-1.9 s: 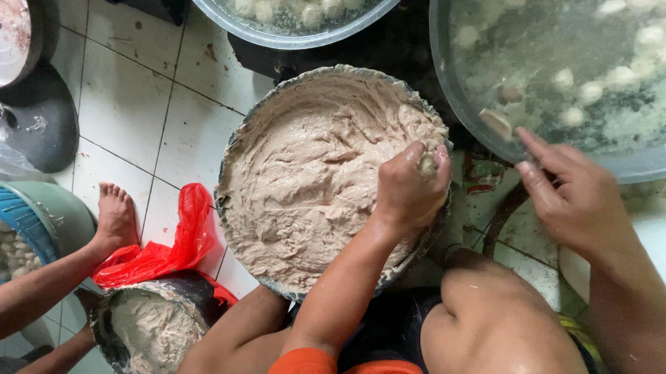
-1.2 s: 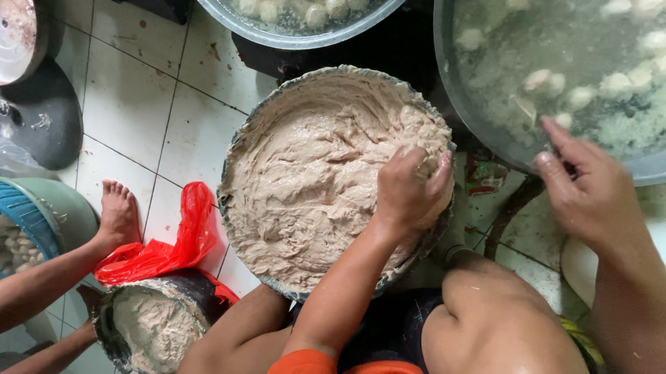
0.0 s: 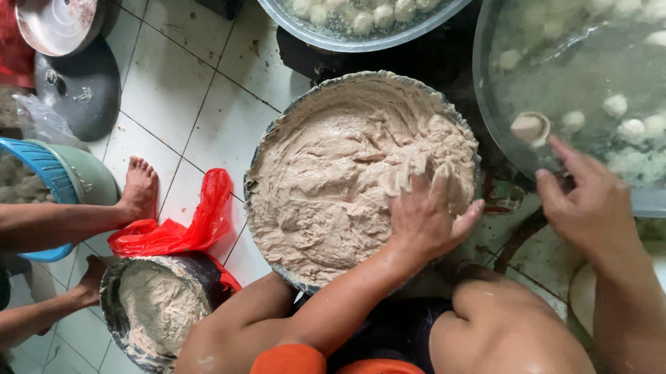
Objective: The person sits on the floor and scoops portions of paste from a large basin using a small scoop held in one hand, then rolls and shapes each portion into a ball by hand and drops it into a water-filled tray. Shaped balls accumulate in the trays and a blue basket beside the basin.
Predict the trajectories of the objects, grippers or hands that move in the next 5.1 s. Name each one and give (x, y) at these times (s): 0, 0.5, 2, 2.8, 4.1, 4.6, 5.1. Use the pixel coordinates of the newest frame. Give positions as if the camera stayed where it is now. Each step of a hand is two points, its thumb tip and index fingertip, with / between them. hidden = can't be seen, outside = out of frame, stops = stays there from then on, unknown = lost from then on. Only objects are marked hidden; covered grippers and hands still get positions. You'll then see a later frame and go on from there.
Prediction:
small round scoop: (537, 136) (517, 162) (528, 161) (481, 193) (473, 186) (486, 175) (556, 131)
left hand: (478, 205)/(447, 174) (467, 169)/(450, 176) (477, 167)/(456, 179) (481, 180)/(466, 176) (470, 175)/(462, 169) (473, 166)/(465, 164) (475, 167)/(456, 174)
right hand: (544, 173)/(557, 136) (526, 193)/(523, 166) (548, 192)/(538, 160) (507, 221)/(491, 195) (496, 213)/(484, 190) (511, 208)/(505, 175) (565, 181)/(574, 144)

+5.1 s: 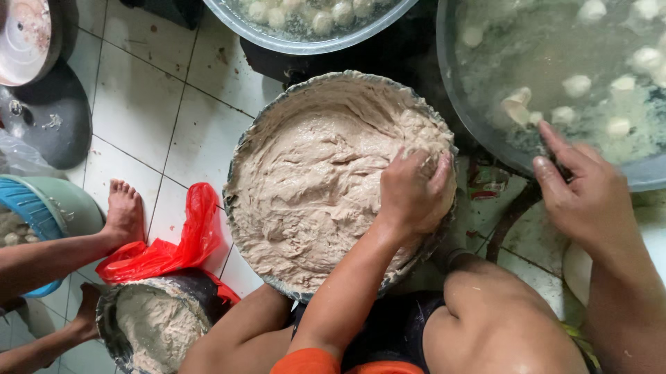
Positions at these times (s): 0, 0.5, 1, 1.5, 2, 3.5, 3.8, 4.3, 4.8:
small round scoop: (527, 115) (462, 178) (453, 181) (522, 101) (472, 158) (535, 114) (515, 131) (450, 176) (466, 162)
left hand: (450, 160)/(433, 168) (450, 163)/(435, 174) (452, 170)/(436, 167) (457, 164)/(417, 130) (445, 157)/(427, 165) (354, 83)/(316, 86) (435, 138)/(425, 150) (445, 166)/(444, 162) (449, 157)/(437, 163)
right hand: (541, 165)/(546, 127) (482, 204)/(465, 173) (478, 206)/(462, 185) (532, 136)/(545, 106) (503, 189)/(492, 173) (539, 154)/(556, 119) (526, 169)/(535, 150) (474, 204)/(462, 179) (494, 197)/(486, 166)

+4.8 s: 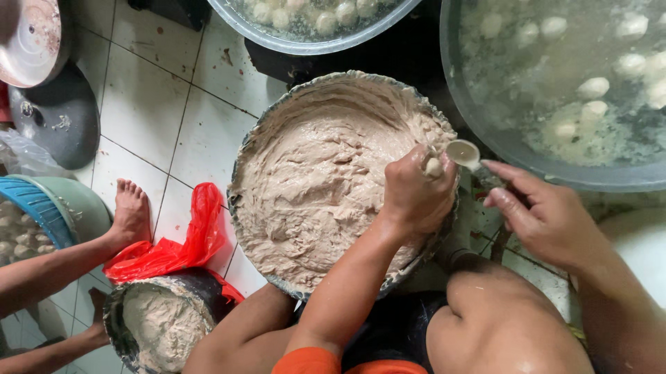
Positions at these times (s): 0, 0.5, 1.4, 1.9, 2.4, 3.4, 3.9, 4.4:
small round scoop: (470, 162) (491, 143) (472, 163) (457, 182) (537, 109) (461, 171) (522, 107) (532, 103)
left hand: (452, 156)/(441, 163) (449, 169)/(426, 166) (453, 161)/(444, 172) (454, 173)/(447, 170) (443, 157)/(434, 164) (449, 168)/(439, 166) (359, 129)/(317, 126) (444, 155)/(433, 165)
right hand: (499, 197)/(490, 165) (514, 179)/(505, 152) (494, 194)/(484, 162) (484, 210)/(467, 180) (548, 145)/(555, 114) (488, 201)/(481, 168) (529, 145)/(541, 110) (550, 142)/(562, 125)

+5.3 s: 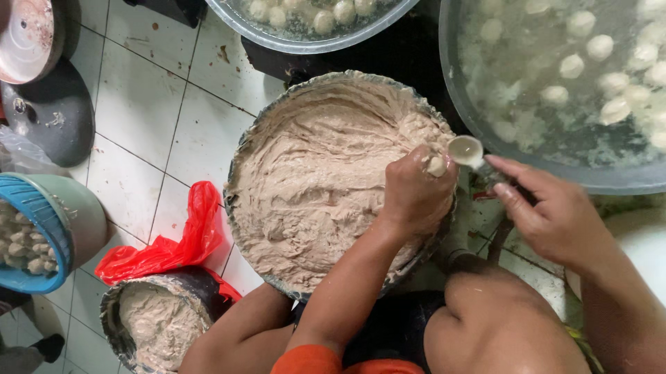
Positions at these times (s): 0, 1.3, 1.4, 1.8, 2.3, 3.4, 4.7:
small round scoop: (472, 159) (477, 155) (458, 175) (493, 145) (454, 182) (518, 121) (453, 182)
left hand: (455, 158)/(443, 161) (450, 163)/(440, 168) (452, 168)/(443, 166) (453, 173)/(429, 175) (450, 176)/(442, 171) (453, 168)/(439, 173) (450, 181)/(433, 160)
right hand: (500, 192)/(494, 157) (503, 192)/(494, 155) (485, 203)/(472, 167) (508, 185)/(508, 143) (481, 209)/(467, 178) (532, 155)/(541, 113) (472, 206)/(458, 186)

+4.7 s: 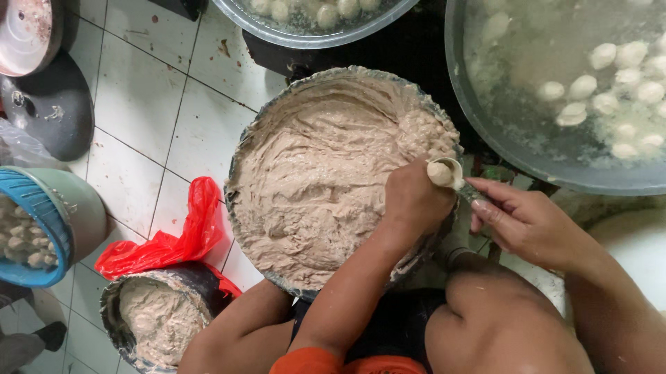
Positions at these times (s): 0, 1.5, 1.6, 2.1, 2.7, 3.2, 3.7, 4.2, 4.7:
small round scoop: (457, 181) (522, 123) (505, 143) (493, 149) (456, 186) (489, 159) (506, 128) (489, 153) (489, 152)
left hand: (453, 180)/(437, 158) (453, 156)/(442, 164) (456, 156)/(443, 163) (455, 168)/(430, 164) (454, 172)/(447, 169) (454, 163)/(442, 172) (464, 194)/(425, 147) (447, 163)/(434, 166) (450, 158)/(443, 173)
right hand: (476, 205)/(462, 185) (537, 164)/(539, 130) (529, 175)/(525, 144) (517, 188)/(509, 157) (486, 213)/(468, 190) (516, 193)/(508, 160) (521, 164)/(522, 136) (515, 179)/(506, 161) (516, 185)/(509, 154)

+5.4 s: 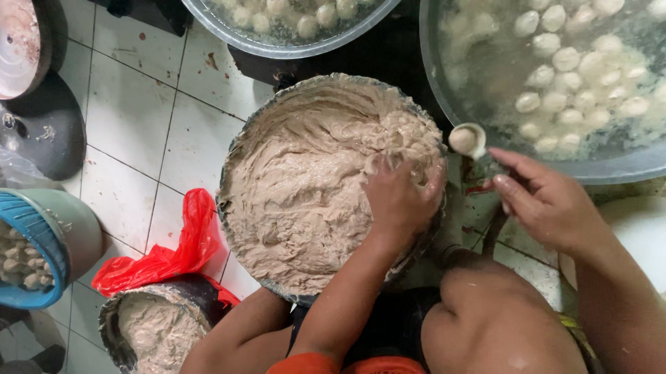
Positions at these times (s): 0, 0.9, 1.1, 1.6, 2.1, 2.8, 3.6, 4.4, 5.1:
small round scoop: (476, 149) (483, 132) (461, 164) (493, 116) (535, 104) (520, 116) (536, 120) (469, 153) (462, 162)
left hand: (439, 171)/(418, 169) (431, 162)/(423, 173) (432, 164)/(421, 167) (313, 173)/(316, 185) (268, 118)/(240, 138) (452, 166)/(414, 128) (421, 147)/(388, 111) (441, 161)/(429, 168) (434, 170)/(412, 161)
right hand: (499, 185)/(488, 154) (506, 170)/(505, 135) (491, 193)/(477, 162) (500, 150)/(506, 116) (527, 129)/(545, 102) (535, 147)/(545, 119) (552, 146)/(558, 123) (494, 184)/(485, 158) (487, 188)/(472, 163)

